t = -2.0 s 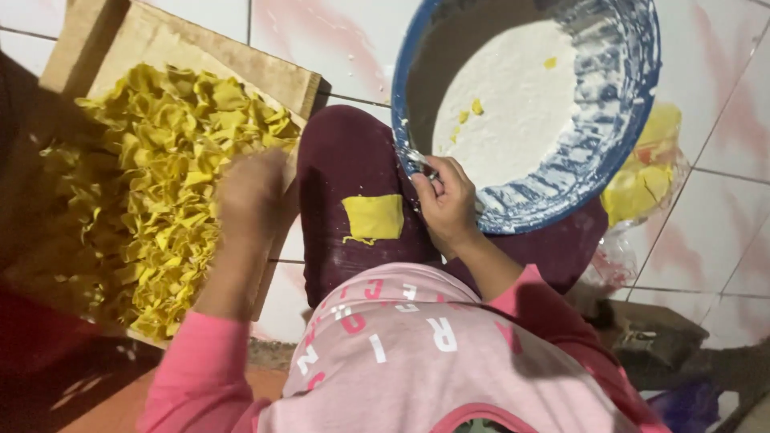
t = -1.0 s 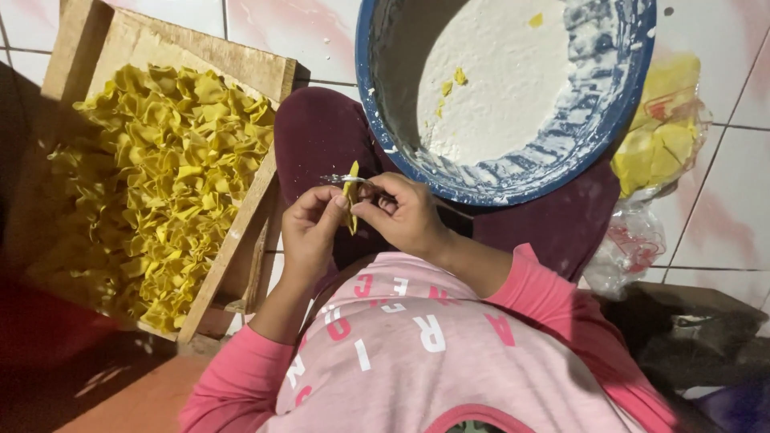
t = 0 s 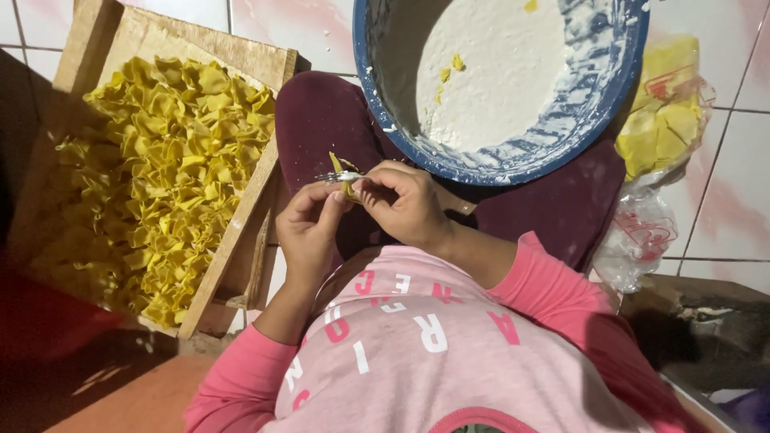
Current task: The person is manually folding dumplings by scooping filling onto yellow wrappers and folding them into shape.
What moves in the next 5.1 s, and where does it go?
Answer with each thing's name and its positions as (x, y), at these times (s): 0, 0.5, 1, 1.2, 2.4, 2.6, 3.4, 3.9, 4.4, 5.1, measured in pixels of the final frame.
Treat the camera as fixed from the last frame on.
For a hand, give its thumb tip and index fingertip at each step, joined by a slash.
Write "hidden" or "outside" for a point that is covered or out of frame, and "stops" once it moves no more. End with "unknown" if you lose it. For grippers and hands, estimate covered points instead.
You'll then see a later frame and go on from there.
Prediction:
metal fork: (355, 177) (359, 171) (370, 170) (369, 166) (368, 160) (361, 168) (371, 163) (378, 150) (418, 123) (367, 171)
yellow dumpling wrapper: (344, 178) (347, 178) (348, 178) (348, 179) (349, 174) (345, 180) (351, 183) (359, 182) (384, 140) (359, 176)
yellow dumpling wrapper: hidden hidden hidden hidden hidden hidden hidden hidden (310, 169) (338, 173)
left hand: (344, 191)/(344, 189) (356, 202)/(356, 198) (353, 201)/(349, 197) (349, 202)/(347, 197) (360, 205)/(355, 204) (345, 191)/(340, 186) (343, 199)/(344, 199) (336, 196)/(336, 198) (302, 178)/(301, 180) (347, 194)/(352, 193)
right hand: (357, 185)/(358, 193) (367, 189)/(369, 194) (360, 196)/(361, 196) (362, 196)/(362, 196) (349, 189)/(357, 178) (351, 195)/(352, 185) (366, 188)/(365, 184) (367, 177)/(365, 172) (403, 144)/(398, 135) (352, 200)/(359, 198)

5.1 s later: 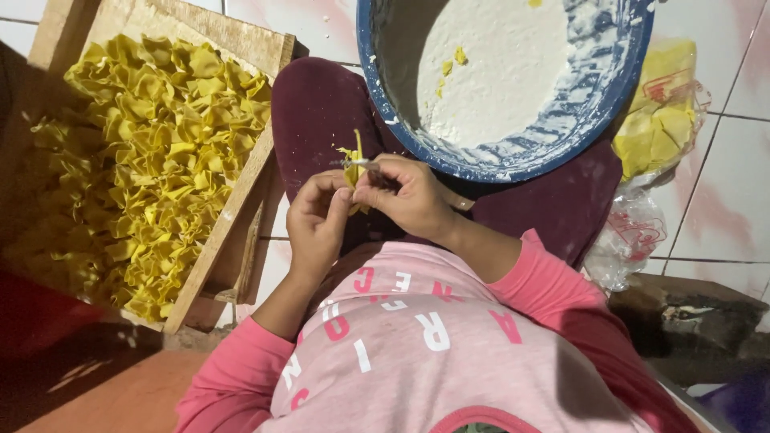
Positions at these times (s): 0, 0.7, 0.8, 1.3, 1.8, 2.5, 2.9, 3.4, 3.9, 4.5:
metal fork: (368, 166) (470, 114) (466, 120) (381, 151) (391, 152) (373, 157) (373, 157) (379, 148) (392, 141) (395, 142)
yellow dumpling wrapper: (359, 171) (418, 133) (423, 133) (374, 158) (361, 179) (362, 173) (363, 183) (359, 168) (361, 174) (371, 161)
yellow dumpling wrapper: (350, 168) (283, 158) (288, 158) (318, 150) stops
yellow dumpling wrapper: hidden hidden hidden hidden hidden hidden hidden hidden (341, 174) (352, 186)
left hand: (347, 190)/(352, 188) (259, 161)/(268, 165) (262, 161)/(270, 163) (299, 150)/(304, 143) (351, 183)/(341, 160) (367, 189)/(358, 175) (349, 187)/(356, 186) (351, 181)/(352, 186) (310, 159)/(308, 156) (344, 168)/(339, 163)
right hand: (352, 196)/(359, 194) (431, 134)/(431, 145) (429, 137)/(432, 149) (372, 174)/(370, 170) (378, 185)/(373, 157) (373, 176)/(365, 182) (368, 174)/(362, 186) (368, 178)/(370, 177) (373, 170)/(375, 161) (377, 174)/(385, 160)

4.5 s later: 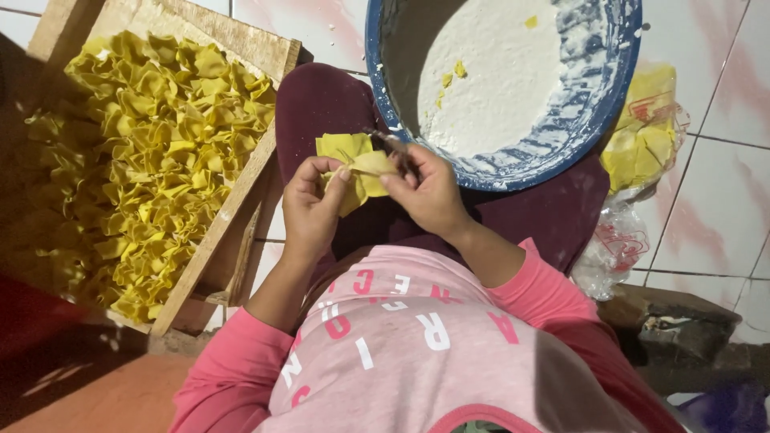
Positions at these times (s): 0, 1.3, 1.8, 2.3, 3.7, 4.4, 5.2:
metal fork: (398, 148) (409, 134) (378, 158) (374, 165) (473, 127) (476, 152) (458, 159)
yellow dumpling wrapper: (374, 166) (392, 147) (377, 166) (370, 179) (346, 171) (346, 160) (366, 139)
yellow dumpling wrapper: (354, 190) (351, 157) (345, 146) (345, 146) hidden hidden hidden
left hand: (347, 172)/(342, 168) (355, 168)/(362, 161) (369, 173)/(364, 166) (358, 174)/(352, 166) (319, 162)/(327, 157) (334, 160)/(340, 142) (344, 135)/(356, 125)
right hand: (379, 179)/(388, 166) (396, 157)/(401, 150) (380, 174)/(375, 174) (375, 180)/(373, 176) (488, 140)/(472, 128) (486, 156)/(482, 160) (472, 168)/(465, 162)

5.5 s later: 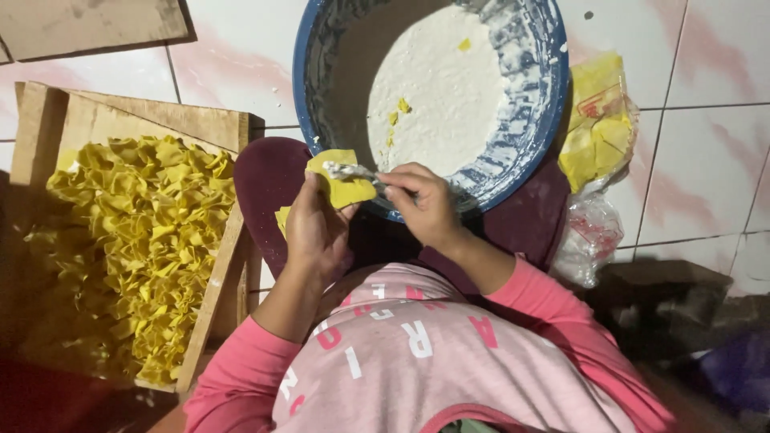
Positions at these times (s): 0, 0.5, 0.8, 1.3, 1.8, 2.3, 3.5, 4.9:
metal fork: (368, 177) (382, 184) (376, 189) (377, 198) (392, 195) (368, 224) (362, 182) (395, 174)
yellow dumpling wrapper: (342, 177) (327, 170) (347, 184) (364, 182) (358, 201) (357, 201) (355, 200) (80, 118)
left hand: (312, 175)/(328, 171) (302, 171)/(316, 162) (328, 175)/(350, 163) (357, 196)/(371, 197) (348, 202)/(363, 181) (358, 208)/(358, 191) (350, 208)/(344, 187) (70, 120)/(56, 114)
right hand: (388, 190)/(377, 177) (398, 193)/(388, 177) (367, 189)/(370, 184) (369, 187)/(370, 189) (375, 199)/(375, 185) (372, 199)/(354, 204) (354, 202)/(360, 190) (406, 190)/(401, 178)

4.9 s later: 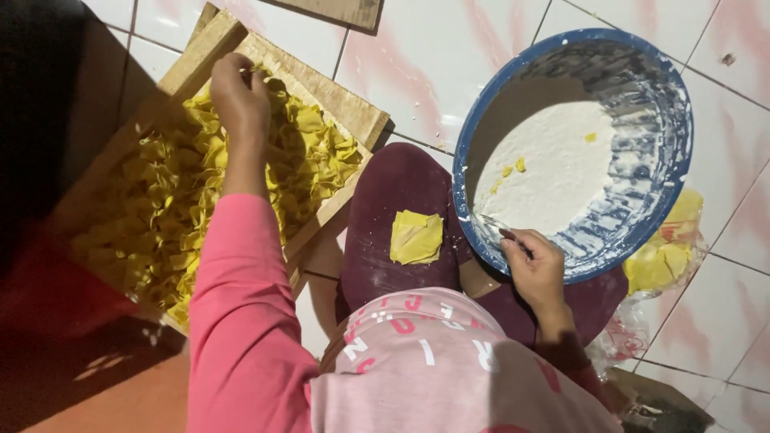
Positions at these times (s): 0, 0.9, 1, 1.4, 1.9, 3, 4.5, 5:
metal fork: (500, 227) (502, 233) (500, 233) (503, 233) (492, 231) (470, 218) (475, 195) (470, 190)
yellow dumpling wrapper: (260, 75) (277, 91) stops
folded yellow dumpling: (219, 100) (219, 100) (219, 100) (214, 92) (247, 101) (434, 237) (227, 134) (214, 92)
left hand: (256, 74)/(250, 66) (223, 107)/(209, 107) (225, 110)/(209, 108) (223, 113)/(204, 105) (242, 107)/(238, 115) (441, 246)/(435, 213) (227, 134)/(229, 134) (225, 92)/(215, 82)
right hand: (504, 245)/(504, 233) (500, 241)/(497, 236) (500, 242)/(497, 237) (500, 241)/(497, 238) (485, 236)/(485, 234) (446, 237)/(443, 224) (482, 199)/(480, 185) (484, 199)/(476, 182)

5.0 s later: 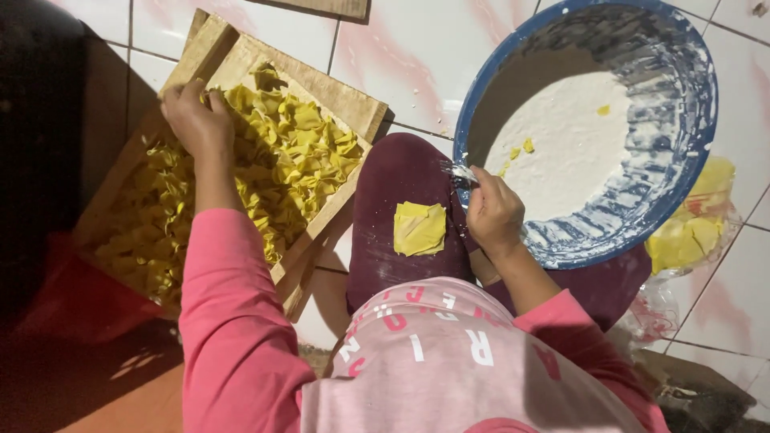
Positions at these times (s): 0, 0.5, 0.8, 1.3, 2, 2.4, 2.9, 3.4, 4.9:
metal fork: (467, 176) (463, 177) (464, 179) (480, 180) (526, 209) (531, 221) (517, 219) (486, 219) (497, 252)
yellow dumpling wrapper: (419, 229) (419, 229) (419, 229) (419, 229) (434, 234) (439, 234) (417, 220) (450, 210) (455, 245)
left hand: (215, 95)/(204, 86) (256, 93)/(246, 73) (256, 86)/(260, 90) (365, 178)/(370, 179) (430, 242)/(433, 243) (432, 247)/(429, 247) (416, 224)/(410, 209) (444, 227)/(447, 201) (446, 244)/(460, 222)
right hand: (483, 184)/(473, 167) (479, 190)/(471, 170) (478, 193)/(472, 173) (481, 188)/(482, 173) (536, 215)/(529, 215) (552, 231)/(543, 234) (531, 229)/(525, 224) (500, 236)/(498, 224) (487, 250)/(485, 237)

